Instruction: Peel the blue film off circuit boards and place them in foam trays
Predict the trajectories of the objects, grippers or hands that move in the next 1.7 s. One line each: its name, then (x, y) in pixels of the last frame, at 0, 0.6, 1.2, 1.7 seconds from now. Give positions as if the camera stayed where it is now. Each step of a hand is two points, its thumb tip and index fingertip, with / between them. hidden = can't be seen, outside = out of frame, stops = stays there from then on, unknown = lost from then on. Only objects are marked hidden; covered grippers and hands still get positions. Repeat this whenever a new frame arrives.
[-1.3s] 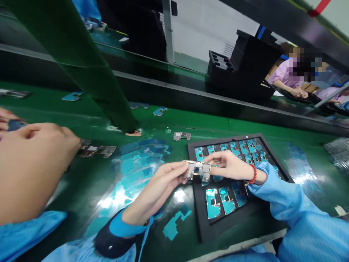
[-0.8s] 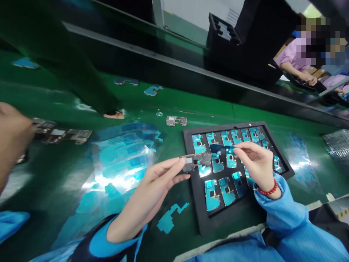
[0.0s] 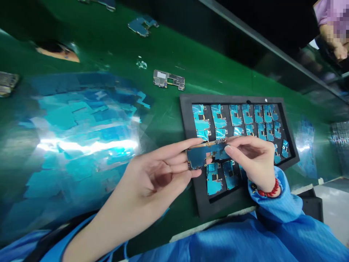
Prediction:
left hand: (201, 178)/(204, 141) (199, 177)/(199, 145) (201, 176)/(200, 145) (206, 172)/(202, 146)

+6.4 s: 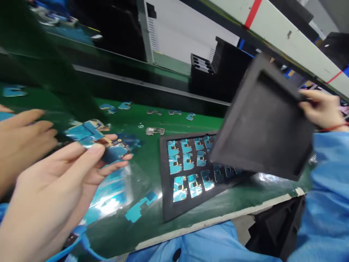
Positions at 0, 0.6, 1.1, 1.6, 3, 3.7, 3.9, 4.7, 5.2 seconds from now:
circuit board: (98, 140) (136, 142) (173, 157) (180, 155) (172, 150) stops
blue film piece: (98, 140) (136, 142) (173, 157) (180, 155) (172, 150) stops
black foam tray: (264, 120) (212, 175) (204, 177) stops
blue-filmed circuit board: (190, 116) (190, 116) (190, 116) (190, 116) (184, 144) (185, 147) stops
blue-filmed circuit board: (174, 112) (174, 112) (174, 112) (174, 112) (174, 112) (174, 112) (187, 109) (197, 108) (187, 144)
left hand: (108, 142)/(113, 141) (143, 141)/(140, 147) (174, 155)/(178, 154) (164, 158)/(166, 150) stops
right hand: (282, 108)/(275, 101) (212, 135)/(205, 136) (176, 150)/(177, 149) (181, 149)/(181, 147) (190, 150)/(187, 138) (195, 119)/(200, 116) (194, 119)/(201, 115) (206, 120)/(207, 109) (199, 161)/(193, 149)

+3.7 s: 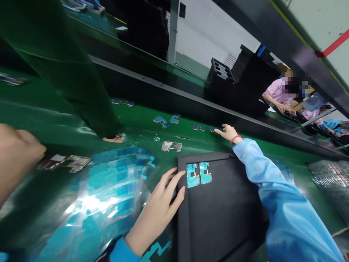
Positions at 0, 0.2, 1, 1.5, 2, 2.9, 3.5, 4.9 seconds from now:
blue-filmed circuit board: (214, 130) (215, 129) (229, 132) (221, 182) (221, 180) (221, 173) (219, 171) (219, 171)
blue-filmed circuit board: (174, 119) (174, 119) (174, 119) (174, 119) (174, 119) (174, 119) (174, 119) (209, 129)
right hand: (214, 134)/(219, 130) (211, 132)/(219, 128) (226, 137)/(228, 124) (221, 191)/(215, 175) (221, 192)/(218, 175) (222, 184)/(217, 169) (215, 134)/(224, 131) (209, 134)/(207, 119)

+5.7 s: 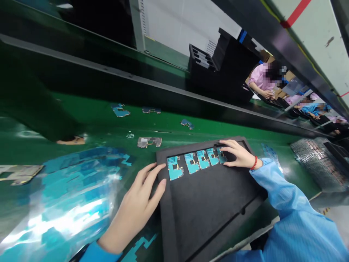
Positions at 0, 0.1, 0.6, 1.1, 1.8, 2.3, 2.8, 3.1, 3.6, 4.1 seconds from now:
blue-filmed circuit board: (187, 124) (187, 124) (187, 124) (190, 125) (237, 157) (230, 152) stops
blue-filmed circuit board: (151, 111) (151, 111) (151, 111) (151, 111) (151, 111) (151, 111) (151, 111) (170, 115) (187, 123) (237, 151)
left hand: (164, 180)/(165, 167) (164, 180)/(165, 166) (162, 180)/(165, 166) (161, 181)/(166, 167) (165, 180)/(165, 165) (164, 180)/(165, 166) (163, 181)/(166, 166) (161, 181)/(165, 167) (161, 181)/(166, 166) (174, 180)/(174, 165)
right hand: (224, 165)/(220, 152) (225, 163)/(222, 152) (226, 159)/(222, 152) (190, 132)/(194, 126) (233, 158)/(229, 150) (232, 158)/(228, 149) (226, 146)/(225, 139) (174, 119)/(185, 116) (192, 129)/(195, 114) (241, 158)/(233, 145)

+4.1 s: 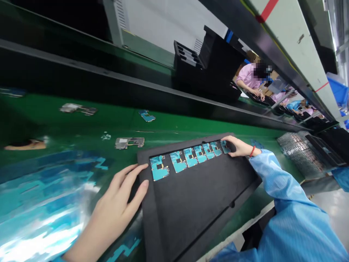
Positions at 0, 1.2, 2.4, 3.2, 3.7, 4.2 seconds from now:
blue-filmed circuit board: (147, 116) (159, 117) (231, 146) (228, 147) (228, 147) hidden
silver circuit board: (78, 109) (78, 109) (78, 109) (78, 109) (120, 113) hidden
left hand: (157, 180)/(158, 165) (143, 183)/(150, 167) (146, 182)/(148, 168) (144, 182)/(148, 167) (133, 182)/(139, 167) outside/(18, 180)
right hand: (231, 154)/(222, 142) (165, 127)/(153, 112) (231, 153)/(228, 142) (223, 142)/(219, 140) (137, 119)/(139, 116) outside/(55, 164)

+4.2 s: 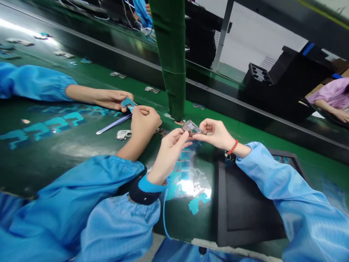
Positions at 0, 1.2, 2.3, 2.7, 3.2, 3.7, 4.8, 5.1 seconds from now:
silver circuit board: (191, 128) (185, 155) (194, 169) (193, 167) (195, 168) (198, 171) (200, 158) (200, 161)
left hand: (191, 133)/(191, 136) (179, 153)/(182, 153) (184, 167)/(188, 170) (184, 165)/(187, 170) (189, 168)/(190, 173) (189, 169)/(191, 173) (191, 161)/(193, 166) (191, 162)/(194, 166)
right hand: (191, 139)/(201, 133) (180, 141)/(184, 139) (178, 149)/(177, 141) (177, 135)/(180, 139) (183, 136)/(185, 131) (182, 137)/(183, 138) (185, 145)/(190, 145) (191, 145)/(196, 142)

